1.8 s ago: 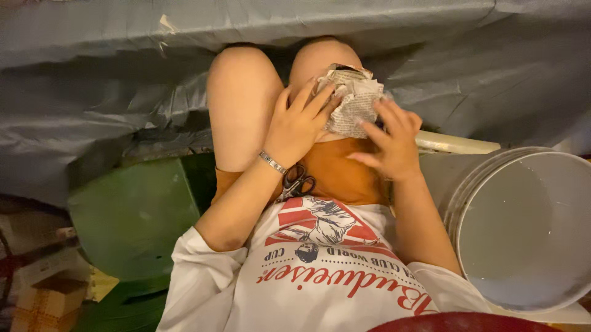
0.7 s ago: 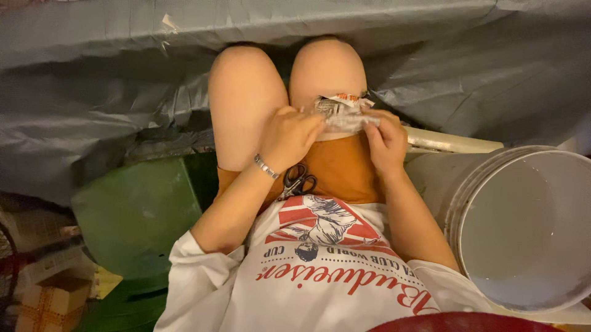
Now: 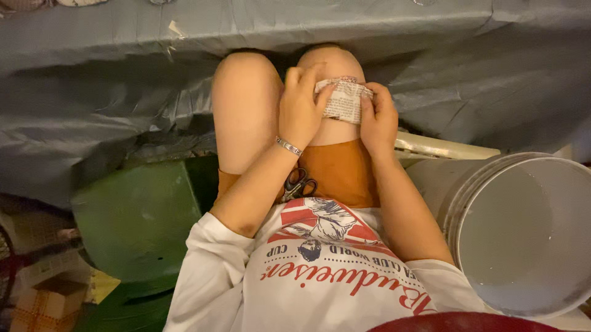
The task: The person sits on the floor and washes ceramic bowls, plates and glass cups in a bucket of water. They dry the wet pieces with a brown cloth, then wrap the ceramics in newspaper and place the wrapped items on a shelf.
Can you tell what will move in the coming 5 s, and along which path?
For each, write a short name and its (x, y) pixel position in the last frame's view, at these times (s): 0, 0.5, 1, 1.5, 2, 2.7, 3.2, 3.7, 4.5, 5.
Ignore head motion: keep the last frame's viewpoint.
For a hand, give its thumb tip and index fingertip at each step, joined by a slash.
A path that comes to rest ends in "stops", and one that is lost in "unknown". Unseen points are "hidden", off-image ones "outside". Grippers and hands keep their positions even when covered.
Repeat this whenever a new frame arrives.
folded newspaper sheet: (344, 100) (354, 100) (343, 92) (346, 104) (396, 48) outside outside outside outside outside
left hand: (328, 85)/(320, 64) (350, 110)/(350, 75) (339, 104)/(343, 69) (331, 116)/(340, 78) (377, 44)/outside outside outside outside outside outside
right hand: (364, 95)/(365, 85) (363, 84)/(365, 78) (347, 108)/(351, 74) (355, 110)/(363, 81) (421, 85)/(422, 67) outside outside outside outside outside

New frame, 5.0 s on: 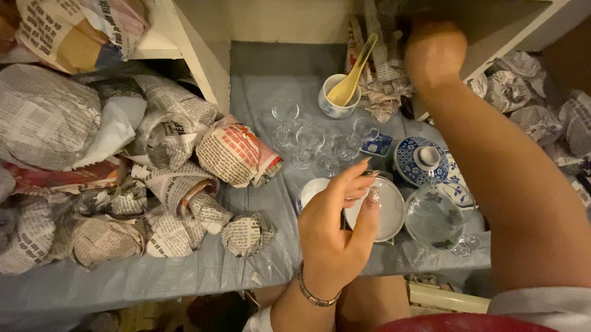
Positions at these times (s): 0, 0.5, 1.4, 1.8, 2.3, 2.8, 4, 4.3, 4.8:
folded newspaper sheet: (414, 18) (391, 28) (395, 30) (420, 51) (420, 51) hidden hidden hidden hidden
small clear stemmed glass: (473, 244) (473, 244) (473, 244) (473, 244) (473, 244) (473, 244) outside outside outside
left hand: (374, 196)/(362, 162) (380, 195)/(369, 164) (375, 199)/(366, 169) (374, 210)/(367, 179) (402, 224)/(399, 193) (404, 244)/(405, 210) outside outside outside
right hand: (420, 38)/(422, 40) (364, 68)/(381, 38) (367, 68)/(396, 28) (466, 127)/(472, 109) (455, 156)/(478, 119) (499, 159)/(505, 140) outside outside outside

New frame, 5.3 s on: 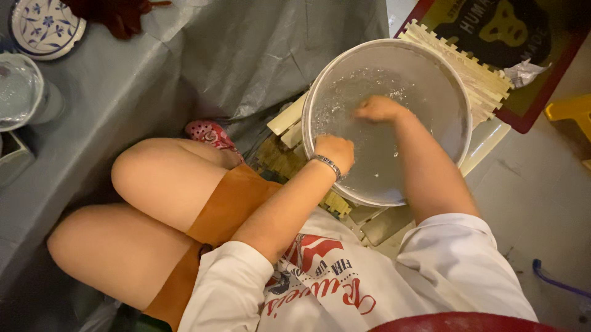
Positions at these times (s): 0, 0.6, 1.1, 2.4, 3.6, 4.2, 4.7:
small clear stemmed glass: hidden hidden (359, 122) (376, 96) (364, 110) hidden hidden
left hand: (346, 155)/(344, 153) (347, 139)/(344, 139) (356, 153)/(345, 153) (343, 151)/(343, 153) stops
right hand: (346, 115)/(354, 121) (360, 109)/(364, 104) (355, 93)/(359, 112) (364, 77)/(360, 93) (355, 83)/(356, 99) (356, 127)/(360, 119) (365, 125)/(366, 120)

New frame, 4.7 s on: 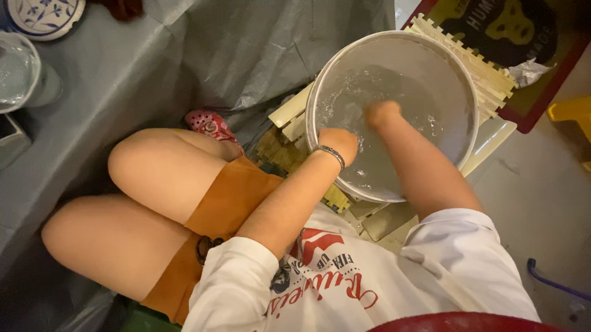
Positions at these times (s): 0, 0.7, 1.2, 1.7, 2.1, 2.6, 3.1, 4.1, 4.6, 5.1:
small clear stemmed glass: hidden hidden hidden (371, 92) hidden hidden hidden hidden hidden (338, 102)
left hand: (345, 147)/(347, 148) (339, 138)/(336, 134) (344, 121)/(337, 111) (370, 107)/(365, 77) (351, 122)/(351, 121) (348, 138)/(347, 140) (374, 263)/(390, 248) (187, 261)/(184, 256) (189, 262)/(186, 255) (253, 218)/(253, 207)
right hand: (369, 120)/(370, 115) (350, 121)/(355, 120) (350, 95)/(353, 88) (366, 62)/(357, 75) (353, 101)/(354, 99) (358, 112)/(356, 104) (352, 107)/(350, 94) (343, 114)/(341, 112) (336, 108)/(333, 103) (349, 81)/(348, 88)

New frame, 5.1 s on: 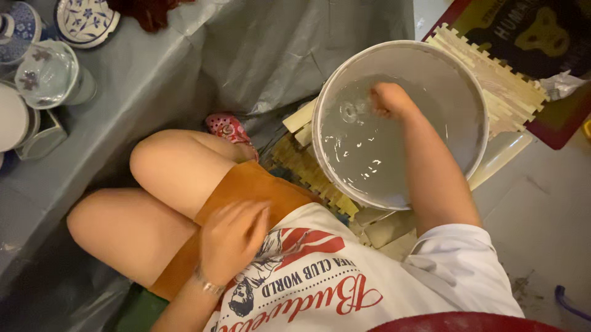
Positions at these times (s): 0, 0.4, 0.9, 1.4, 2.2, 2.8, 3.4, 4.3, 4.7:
small clear stemmed glass: (356, 109) (376, 103) (370, 111) (353, 114) (327, 120) (284, 83) (301, 70) (299, 109) (299, 117)
left hand: (263, 216)/(263, 206) (375, 137)/(366, 85) (373, 117)/(359, 108) (363, 125)/(351, 125) (296, 106)/(296, 108) (260, 85)/(267, 87) (269, 69)/(276, 67) (158, 279)/(157, 274) outside
right hand: (368, 89)/(366, 96) (374, 85)/(369, 97) (377, 88)/(379, 106) (400, 87)/(408, 87) (428, 103)/(422, 69) (386, 100)/(378, 75) (316, 80)/(317, 53) (304, 113)/(304, 94) (305, 123)/(302, 102)

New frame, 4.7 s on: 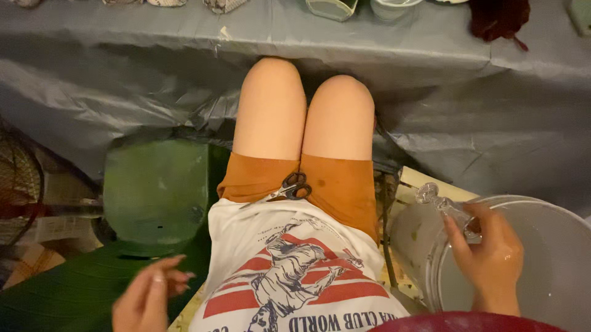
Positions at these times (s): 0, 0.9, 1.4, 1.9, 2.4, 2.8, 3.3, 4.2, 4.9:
small clear stemmed glass: (450, 211) (404, 139) (430, 156) (436, 136) (428, 133) (421, 131) (413, 128) (425, 119) (416, 130)
brown cloth: (499, 18) (499, 18) (499, 18) (538, 117) (422, 131) (409, 158) (441, 141) (434, 140) (420, 148)
left hand: (159, 270)/(175, 258) (372, 120)/(373, 112) (426, 127)/(416, 127) (417, 109)/(412, 115) (415, 112)/(409, 113) (412, 122)/(405, 123) (408, 116)/(403, 121) (400, 100)/(400, 108) (397, 106)/(395, 110)
right hand: (448, 220)/(468, 207) (427, 176)/(446, 130) (502, 52)/(544, 22) (589, 119)/(569, 114) (411, 142)/(432, 124) (422, 147)/(427, 141) (468, 139)/(473, 133) (473, 139)/(475, 131) (413, 163)/(429, 158)

